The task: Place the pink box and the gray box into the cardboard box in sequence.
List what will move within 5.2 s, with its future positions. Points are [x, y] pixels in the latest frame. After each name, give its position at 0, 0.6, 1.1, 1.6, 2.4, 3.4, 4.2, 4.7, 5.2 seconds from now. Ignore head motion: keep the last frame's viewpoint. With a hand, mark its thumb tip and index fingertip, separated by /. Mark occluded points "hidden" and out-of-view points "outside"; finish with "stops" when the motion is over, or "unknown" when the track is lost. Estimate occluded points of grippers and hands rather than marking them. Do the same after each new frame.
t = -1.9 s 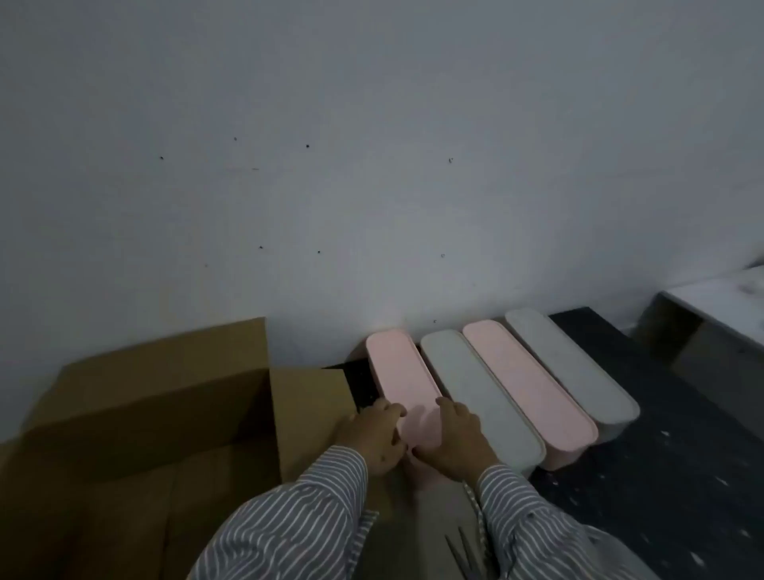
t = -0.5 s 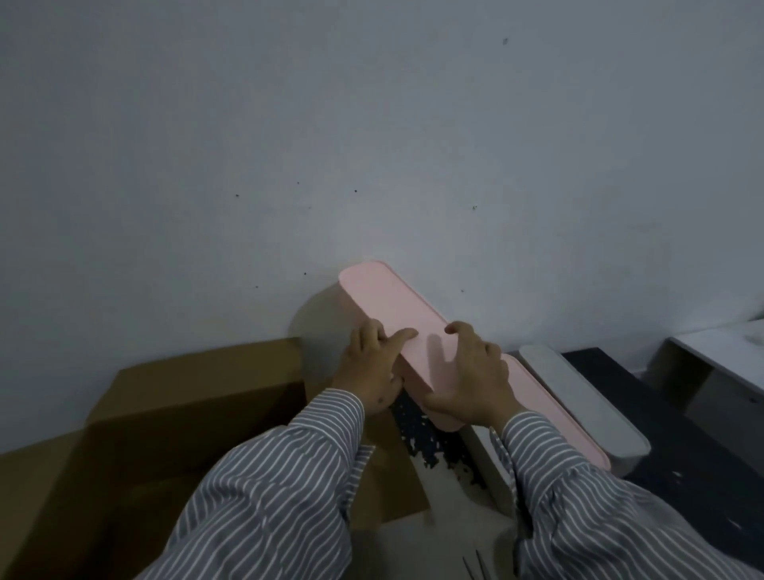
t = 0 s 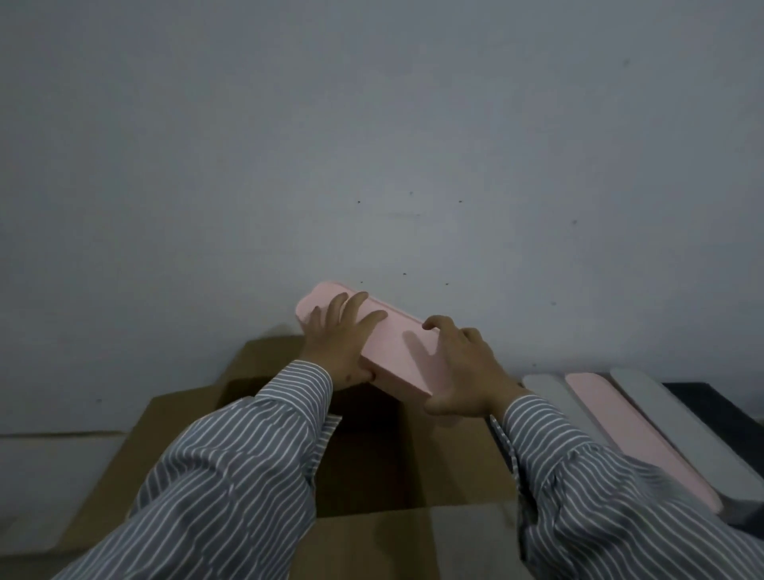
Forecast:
pink lidded box: [384, 347] [294, 407] [293, 424] stops
gray lidded box: [571, 409] [571, 409] [571, 409] [571, 409] [571, 409] [578, 427] [541, 439] [550, 403] [514, 362]
left hand: [372, 370]/[381, 308] [304, 443]/[313, 367] [311, 457]/[305, 393] [306, 459]/[304, 407] [407, 420]/[406, 373] [580, 497]/[576, 450] [558, 488]/[555, 425] [535, 423]/[549, 371] [505, 384]/[515, 307]
right hand: [416, 402]/[423, 325] [349, 446]/[334, 377] [351, 458]/[331, 401] [357, 449]/[342, 413] [425, 402]/[425, 389] [571, 477]/[612, 440] [557, 499]/[569, 432] [573, 456]/[587, 380] [557, 413]/[549, 321]

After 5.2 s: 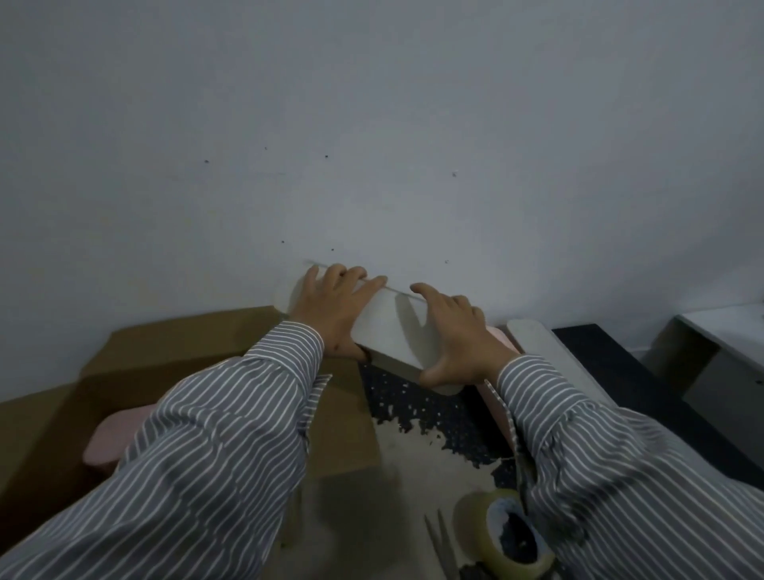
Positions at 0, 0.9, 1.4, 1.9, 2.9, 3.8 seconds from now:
gray lidded box: [376, 328] [195, 417] [209, 462] [213, 474] [212, 477] [200, 471]
left hand: [374, 351]/[384, 269] [160, 457]/[164, 373] [185, 498]/[184, 422] [169, 513]/[188, 438] [170, 517]/[192, 444] [394, 402]/[394, 355]
right hand: [415, 376]/[411, 283] [207, 443]/[193, 372] [228, 487]/[215, 419] [238, 495]/[219, 432] [243, 489]/[225, 433] [391, 392]/[399, 352]

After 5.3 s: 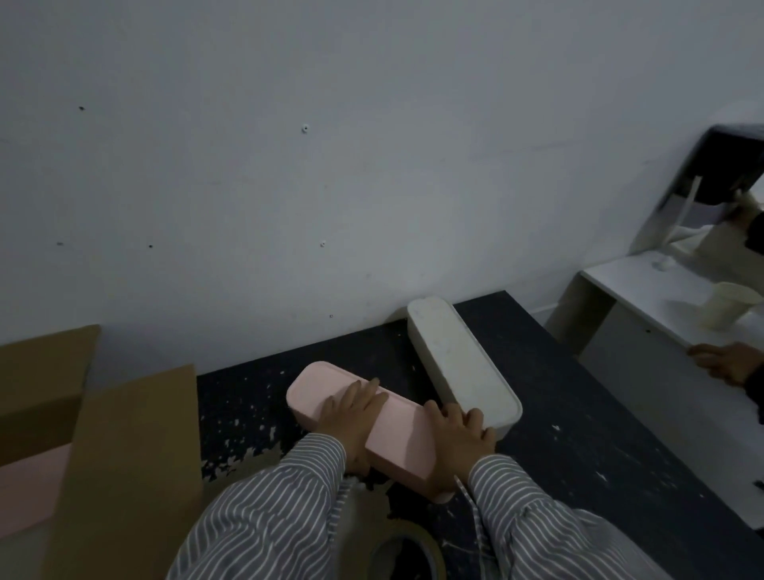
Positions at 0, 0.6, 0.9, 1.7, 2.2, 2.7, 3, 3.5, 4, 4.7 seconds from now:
pink lidded box: [382, 426] [372, 444] [361, 400] [131, 353] outside outside outside outside stops
left hand: [370, 465]/[384, 387] [363, 480]/[363, 397] [350, 441]/[349, 354] [80, 421]/[36, 305] outside outside outside outside [249, 446]/[263, 386] [449, 430]/[450, 378]
right hand: [430, 488]/[425, 402] [410, 489]/[406, 404] [400, 443]/[398, 357] [173, 410]/[159, 298] outside [8, 508]/outside [19, 505]/[7, 425] [35, 474]/[50, 426] [285, 431]/[297, 383] [455, 414]/[486, 364]

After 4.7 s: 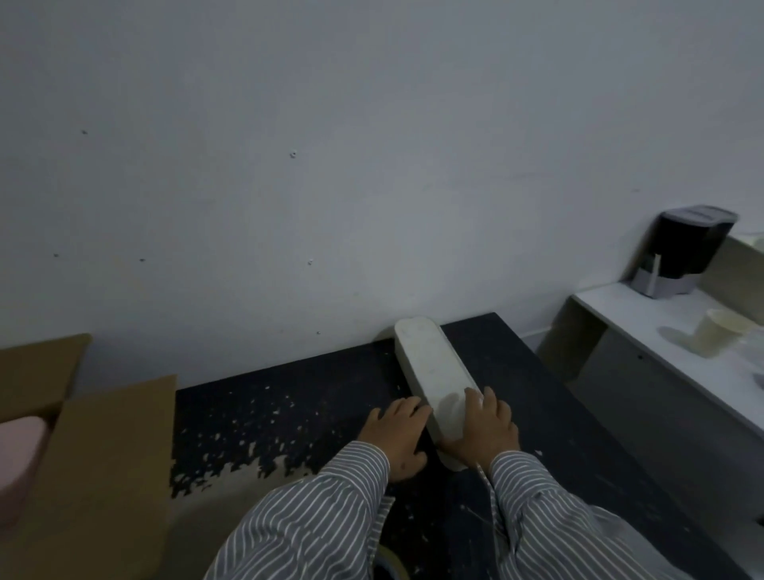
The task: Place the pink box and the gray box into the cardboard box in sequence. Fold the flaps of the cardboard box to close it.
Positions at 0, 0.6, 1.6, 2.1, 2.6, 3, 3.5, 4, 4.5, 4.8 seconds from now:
gray lidded box: [439, 383] [406, 410] [358, 383] [59, 381] outside outside outside hidden hidden hidden
brown cardboard box: [72, 472] [72, 472] [72, 472] [72, 472] [72, 472] [72, 472] [72, 472] [72, 472] outside outside
left hand: [425, 451]/[429, 399] [427, 438]/[433, 387] [330, 415]/[343, 337] [74, 420]/[63, 299] outside outside outside outside outside outside
right hand: [433, 435]/[468, 385] [449, 455]/[454, 381] [400, 417]/[400, 341] [200, 400]/[181, 297] outside outside outside outside/[91, 485] [2, 481]/[98, 420] outside

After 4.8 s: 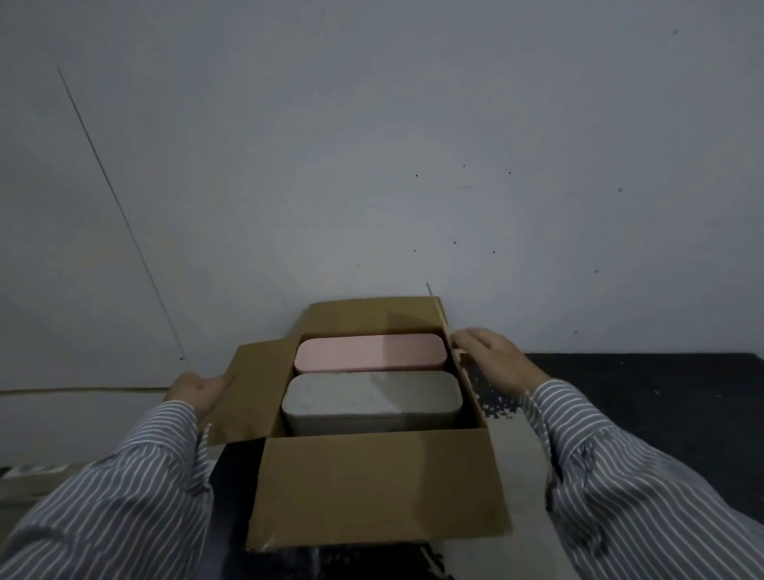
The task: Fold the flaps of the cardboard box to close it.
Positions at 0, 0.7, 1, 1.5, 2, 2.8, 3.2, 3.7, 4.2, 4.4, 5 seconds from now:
left hand: [233, 374]/[206, 390] [247, 364]/[237, 367] [301, 397]/[311, 395] [293, 460]/[299, 418] [273, 407]/[279, 419] [302, 383]/[289, 369] [304, 374]/[291, 364] [303, 374]/[291, 363] [306, 374]/[297, 358] [313, 375]/[302, 362] [374, 386]/[379, 363]
right hand: [453, 329]/[447, 334] [453, 418]/[436, 397] [465, 415]/[440, 400] [465, 416]/[445, 406] [486, 346]/[461, 370] [432, 380]/[453, 354] [426, 338]/[446, 322] [456, 288]/[429, 308] [442, 354]/[436, 353] [430, 357]/[433, 359] [452, 397]/[456, 362]

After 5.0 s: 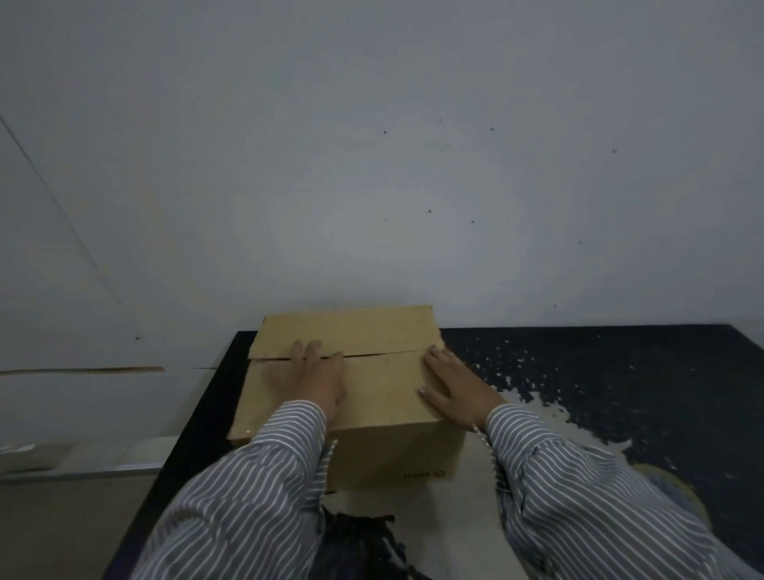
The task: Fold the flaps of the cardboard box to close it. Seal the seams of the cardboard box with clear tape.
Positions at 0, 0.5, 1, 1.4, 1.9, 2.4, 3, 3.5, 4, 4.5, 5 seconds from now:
brown cardboard box: [349, 392] [319, 396] stops
roll of clear tape: [668, 496] [653, 503] [661, 505] [671, 498] [623, 435] [587, 374] [576, 344] [577, 324] [573, 318] [570, 307] [564, 308]
left hand: [333, 376]/[340, 349] [571, 472]/[586, 449] [640, 548]/[649, 503] [664, 492]/[655, 472] [606, 400]/[612, 403] [568, 337]/[556, 326] [564, 318]/[561, 313] [567, 312]/[579, 316] [567, 312]/[582, 313] [560, 312]/[578, 307] [549, 308]/[570, 301]
right hand: [418, 387]/[424, 347] [614, 508]/[613, 467] [684, 536]/[657, 521] [672, 483]/[661, 482] [625, 409]/[610, 404] [578, 354]/[582, 364] [572, 321]/[565, 333] [586, 316]/[576, 317] [581, 324]/[573, 320] [563, 325]/[562, 300] [554, 315]/[560, 292]

